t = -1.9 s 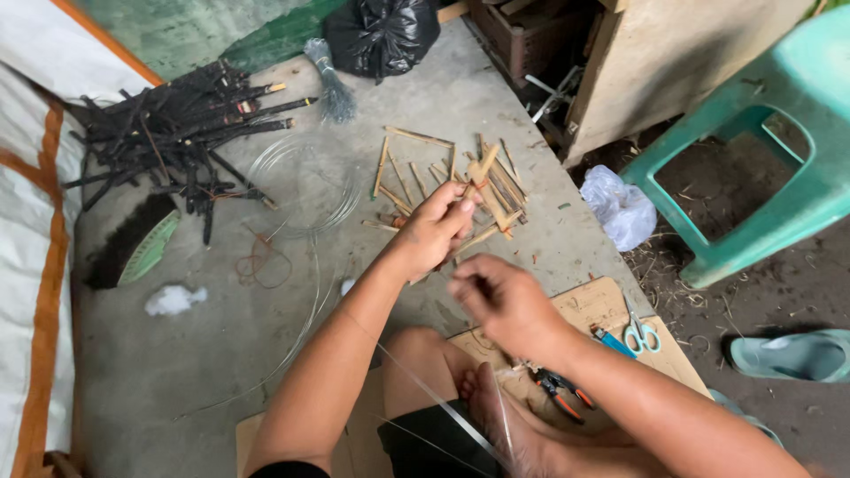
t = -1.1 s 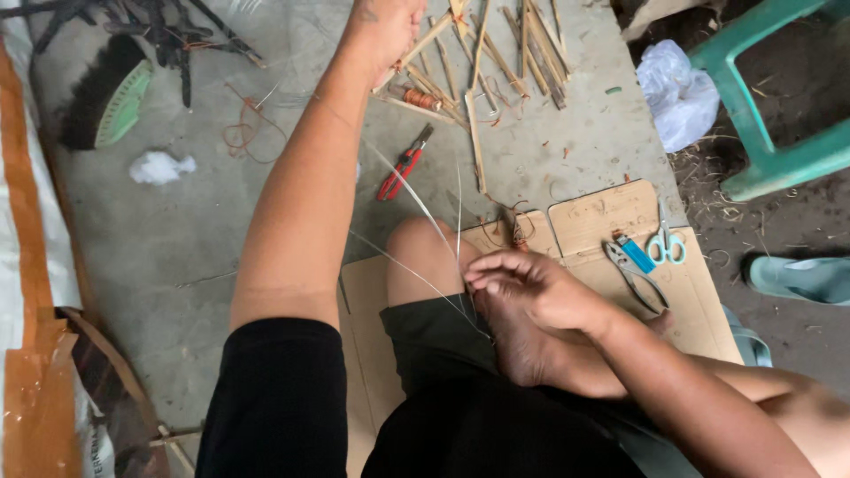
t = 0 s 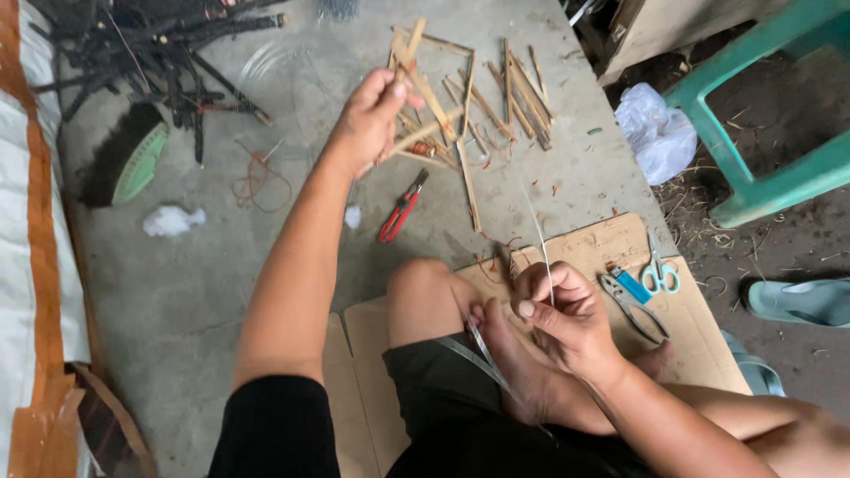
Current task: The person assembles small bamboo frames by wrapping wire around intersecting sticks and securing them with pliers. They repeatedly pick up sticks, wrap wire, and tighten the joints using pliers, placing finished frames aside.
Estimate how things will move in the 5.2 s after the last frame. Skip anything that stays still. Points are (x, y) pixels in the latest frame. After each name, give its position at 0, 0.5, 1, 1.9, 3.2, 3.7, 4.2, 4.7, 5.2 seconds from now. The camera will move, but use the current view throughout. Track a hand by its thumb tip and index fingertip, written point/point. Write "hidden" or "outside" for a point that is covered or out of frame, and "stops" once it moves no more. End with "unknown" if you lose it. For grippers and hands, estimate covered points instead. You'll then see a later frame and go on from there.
triangular bamboo frame: (420, 101) (455, 129) (516, 197) (526, 92) (542, 162) (546, 164) (545, 167) (541, 167) (532, 190)
long strand of silver wire: (547, 266) (500, 179) (451, 297) (484, 275) (352, 162) (279, 206) (325, 149) (307, 206) (303, 263)
left hand: (399, 84)/(410, 86) (441, 123)/(451, 115) (525, 173)/(527, 173) (573, 110)/(590, 112) (597, 191)/(589, 213) (601, 191)/(587, 214) (598, 190)/(576, 216) (590, 194)/(573, 218) (579, 234)/(561, 241)
right hand: (523, 309)/(539, 303) (535, 189)/(493, 187) (547, 162)/(547, 164) (745, 104)/(701, 96) (621, 210)/(600, 236) (616, 215)/(597, 241) (615, 217)/(596, 242) (615, 228)/(599, 243) (625, 227)/(614, 229)

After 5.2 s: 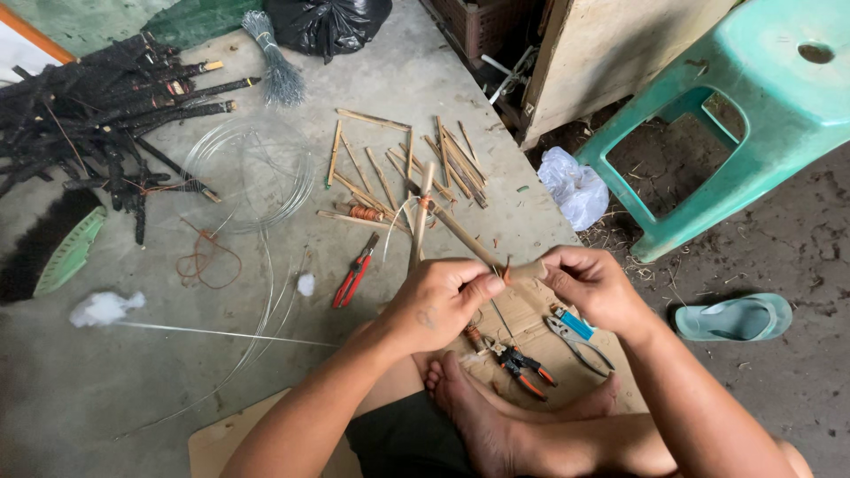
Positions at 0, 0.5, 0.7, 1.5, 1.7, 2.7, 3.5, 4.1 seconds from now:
triangular bamboo frame: (458, 247) (446, 255) (436, 245) (445, 251) (450, 260) (436, 299) (423, 265) (459, 282)
long strand of silver wire: (246, 336) (207, 379) (217, 345) (245, 285) (238, 296) (260, 240) (305, 159) hidden
left hand: (501, 281)/(489, 290) (494, 295)/(474, 305) (487, 276)/(474, 283) (477, 265)/(471, 285) (478, 273)/(471, 300) (468, 374)/(440, 368) (466, 342)/(466, 323) (448, 338)/(455, 346)
right hand: (543, 274)/(536, 276) (515, 267)/(519, 266) (518, 281)/(517, 280) (492, 300)/(487, 286) (494, 302)/(487, 293) (480, 371)/(474, 364) (468, 356)/(471, 348) (463, 357)/(469, 348)

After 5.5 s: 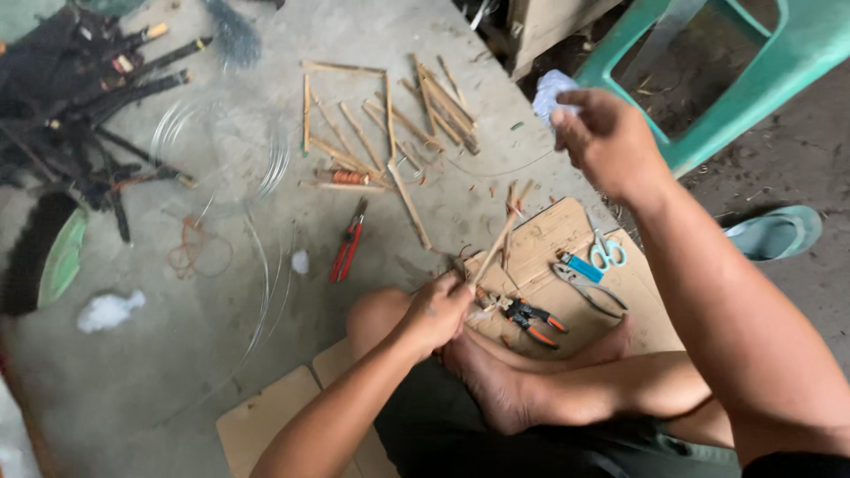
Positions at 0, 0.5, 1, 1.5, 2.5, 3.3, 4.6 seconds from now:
triangular bamboo frame: (502, 236) (448, 195) (435, 175) (416, 173) (470, 215) (480, 227) (478, 215)
long strand of silver wire: (511, 170) (606, 176) (624, 127) (576, 96) (427, 143) (428, 167) (607, 189)
grey metal pliers: (584, 287) (584, 287) (573, 280) (566, 275) (503, 340) (496, 394) (496, 394)
left hand: (471, 287)/(469, 303) (433, 249)/(447, 261) (436, 234)/(443, 242) (416, 239)/(426, 241) (430, 269)/(439, 267) (457, 285)/(463, 279) (463, 281)/(460, 273)
right hand: (556, 116)/(556, 103) (558, 161)/(537, 185) (525, 251)/(522, 245) (579, 297)/(594, 271) (541, 365)/(477, 345) (476, 299)/(469, 280) (477, 287)/(479, 279)

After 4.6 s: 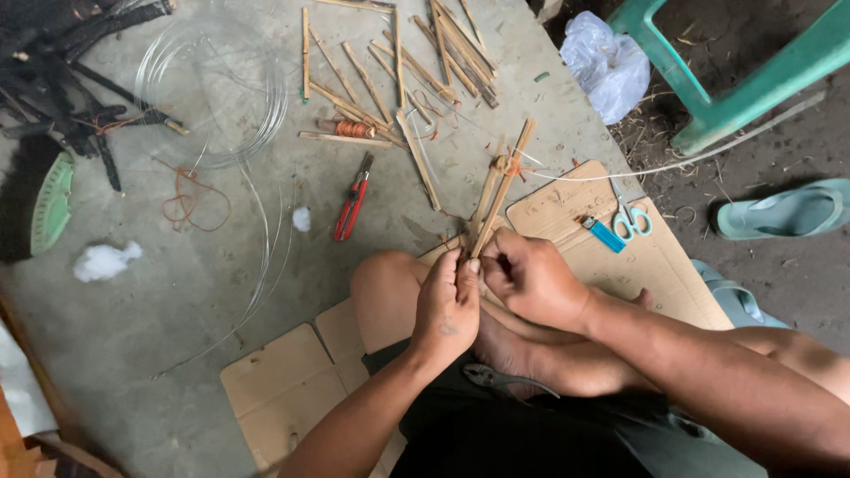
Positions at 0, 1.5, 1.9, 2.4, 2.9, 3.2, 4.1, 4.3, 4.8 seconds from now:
triangular bamboo frame: (498, 190) (481, 162) (479, 148) (469, 143) (508, 178) (526, 209) (532, 230) (536, 233) (533, 246)
long strand of silver wire: (651, 170) (684, 150) (549, 88) (387, 13) (490, 47) (560, 56) (521, 162) (514, 182) (500, 194)
grey metal pliers: (502, 380) (502, 380) (504, 376) (506, 374) (516, 342) (500, 326) (502, 314) (503, 314) (503, 326)
left hand: (475, 262)/(472, 252) (457, 244)/(457, 250) (450, 229)/(466, 224) (443, 225)/(456, 222) (448, 227)/(458, 217) (458, 243)/(466, 230) (463, 252)/(476, 240) (463, 254)/(476, 242) (464, 258)/(478, 247)
right hand: (490, 269)/(493, 261) (527, 355)/(530, 329) (469, 287)/(450, 306) (466, 279)/(449, 300) (542, 357)/(494, 327) (527, 357)/(477, 314) (530, 345)/(477, 319) (532, 350)/(480, 326) (529, 343)/(459, 323)

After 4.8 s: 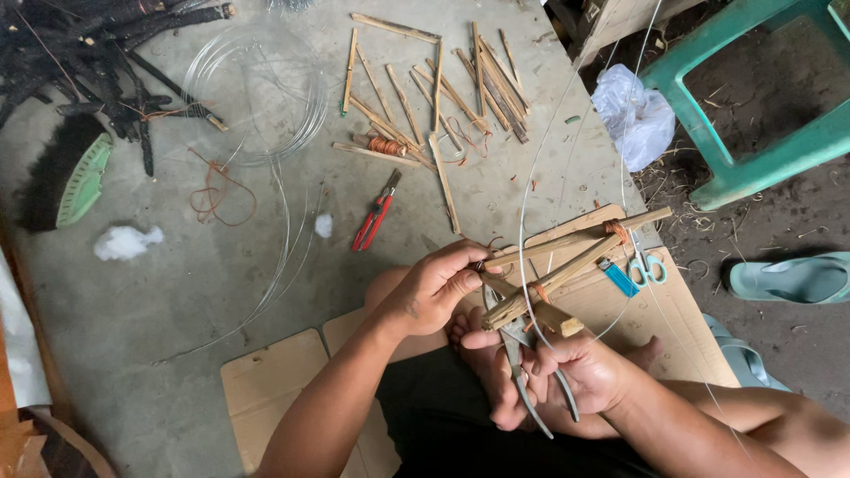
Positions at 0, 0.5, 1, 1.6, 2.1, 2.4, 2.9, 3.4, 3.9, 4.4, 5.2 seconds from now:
triangular bamboo frame: (551, 272) (553, 271) (537, 259) (514, 237) (487, 211) (483, 210) (513, 223) (521, 250) (523, 265) (535, 268) (513, 228)
long strand of silver wire: (523, 219) (541, 242) (554, 157) (527, 132) hidden hidden hidden (563, 182) (563, 203) (561, 198) (556, 188)
grey metal pliers: (518, 345) (514, 328) (521, 331) (514, 335) (507, 302) (503, 301) (518, 358) (514, 353) (517, 354) (515, 348) (506, 326)
left hand: (483, 277)/(497, 268) (482, 276)/(495, 263) (484, 298)/(496, 267) (485, 293)/(482, 303) (476, 264)/(478, 288) (475, 264)/(479, 287) (474, 274)/(485, 288) (478, 296)/(488, 301) (477, 305)/(492, 285) (489, 305)/(501, 287) (477, 277)/(480, 296)
right hand: (539, 368)/(469, 341) (539, 370)/(493, 356) (547, 379)/(499, 361) (529, 380)/(518, 382) (532, 322)/(532, 302) (533, 318)/(530, 293) (546, 395)/(490, 356) (525, 386)/(474, 367) (537, 395)/(475, 370) (535, 394)/(503, 379) (525, 366)/(506, 330)

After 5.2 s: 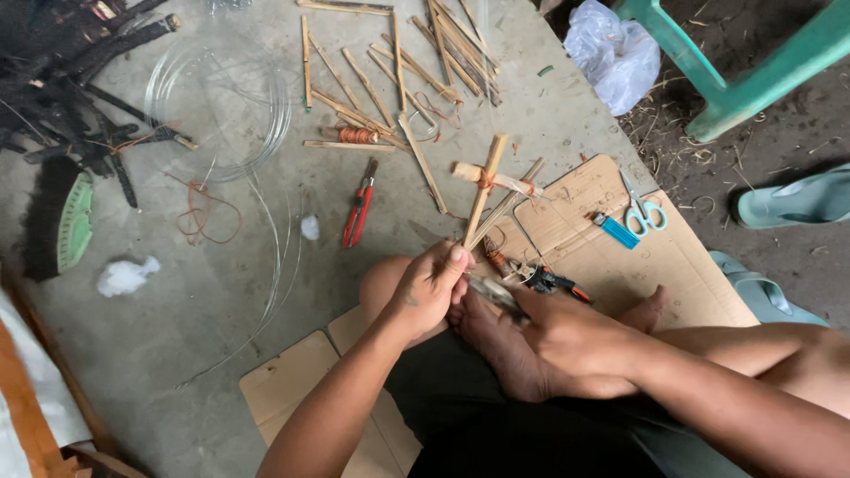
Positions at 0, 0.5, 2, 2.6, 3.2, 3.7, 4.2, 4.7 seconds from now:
triangular bamboo frame: (494, 194) (504, 226) (523, 267) (517, 230) (491, 201) (512, 238) (513, 214) (465, 173)
long strand of silver wire: (530, 144) (527, 138) (457, 207) (509, 161) (492, 121) (532, 208) (525, 119) hidden
grey metal pliers: (498, 295) (499, 326) (493, 347) (494, 316) (500, 331) (497, 327) (498, 296) hidden
left hand: (463, 249)/(471, 268) (467, 275)/(476, 276) (460, 296)/(480, 281) (476, 268)/(470, 284) (459, 256)/(466, 272) (471, 274)/(468, 282) (474, 260)/(468, 282) (446, 233)/(458, 219)
right hand: (524, 332)/(504, 298) (518, 354)/(464, 329) (515, 373)/(459, 360) (511, 360)/(497, 350) (525, 358)/(485, 331) (521, 359)/(478, 328) (529, 323)/(521, 307) (510, 356)/(489, 313)

